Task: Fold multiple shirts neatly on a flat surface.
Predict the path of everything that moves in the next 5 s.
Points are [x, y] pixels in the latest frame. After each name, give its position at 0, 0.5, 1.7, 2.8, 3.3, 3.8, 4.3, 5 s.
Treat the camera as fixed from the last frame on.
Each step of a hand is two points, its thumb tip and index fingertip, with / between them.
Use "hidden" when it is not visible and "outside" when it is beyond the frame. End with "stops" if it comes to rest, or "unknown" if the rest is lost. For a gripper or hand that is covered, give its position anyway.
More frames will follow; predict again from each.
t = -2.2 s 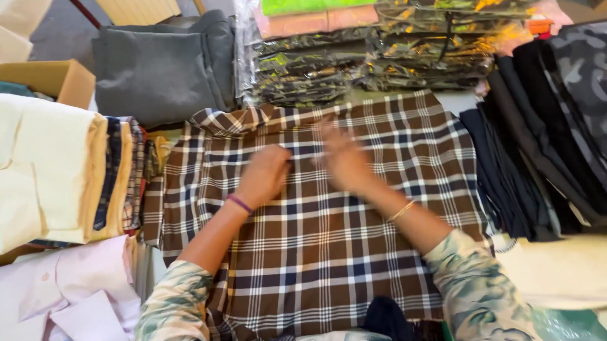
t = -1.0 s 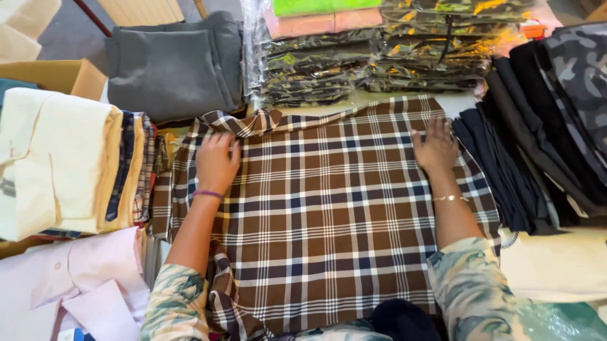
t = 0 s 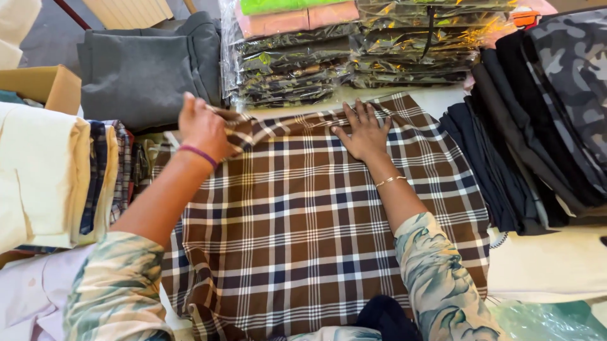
brown plaid shirt: [324, 220] [310, 224] [304, 247] [295, 250] [296, 255] [299, 203] [305, 207] [304, 208]
left hand: [230, 147]/[208, 129] [52, 107]/[30, 81] [161, 186]/[164, 180] [148, 184]/[146, 167] [103, 172]/[105, 166] [155, 122]/[157, 117] [177, 139]/[171, 129] [194, 155]/[187, 137]
right hand: [333, 130]/[345, 103] [338, 131]/[345, 107] [422, 160]/[419, 154] [453, 154]/[449, 149] [438, 158]/[443, 153] [431, 116]/[433, 108] [422, 120]/[428, 111] [388, 133]/[409, 116]

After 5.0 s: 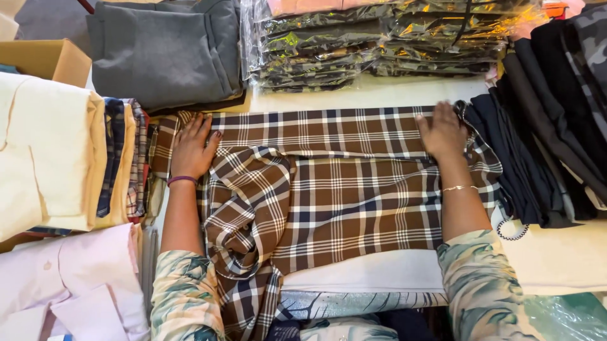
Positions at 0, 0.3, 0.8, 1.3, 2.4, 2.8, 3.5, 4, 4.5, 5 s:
left hand: [217, 135]/[209, 117] [217, 135]/[209, 117] [217, 136]/[208, 118] [219, 135]/[212, 117] [213, 129]/[212, 120] [206, 143]/[207, 135] [297, 158]/[282, 141] [291, 188]/[290, 186] [251, 135]/[252, 122] [288, 145]/[285, 128]
right hand: [413, 118]/[433, 102] [363, 134]/[372, 112] [362, 136]/[374, 111] [355, 155]/[361, 127] [480, 124]/[457, 121] [473, 102]/[464, 101] [434, 91]/[444, 80] [491, 104]/[485, 104] [499, 107]/[510, 88] [500, 113]/[501, 92]

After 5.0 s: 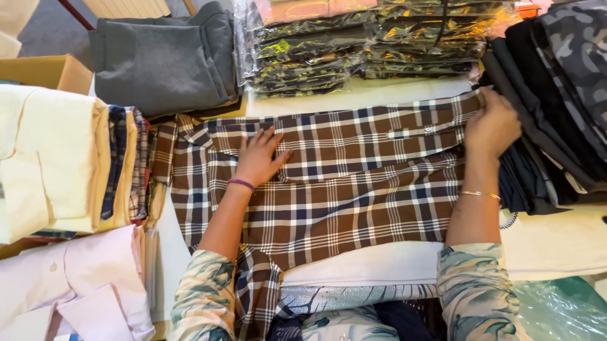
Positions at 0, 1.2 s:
left hand: [282, 147]/[279, 131] [277, 154]/[266, 123]
right hand: [483, 109]/[482, 90] [321, 176]/[319, 145]

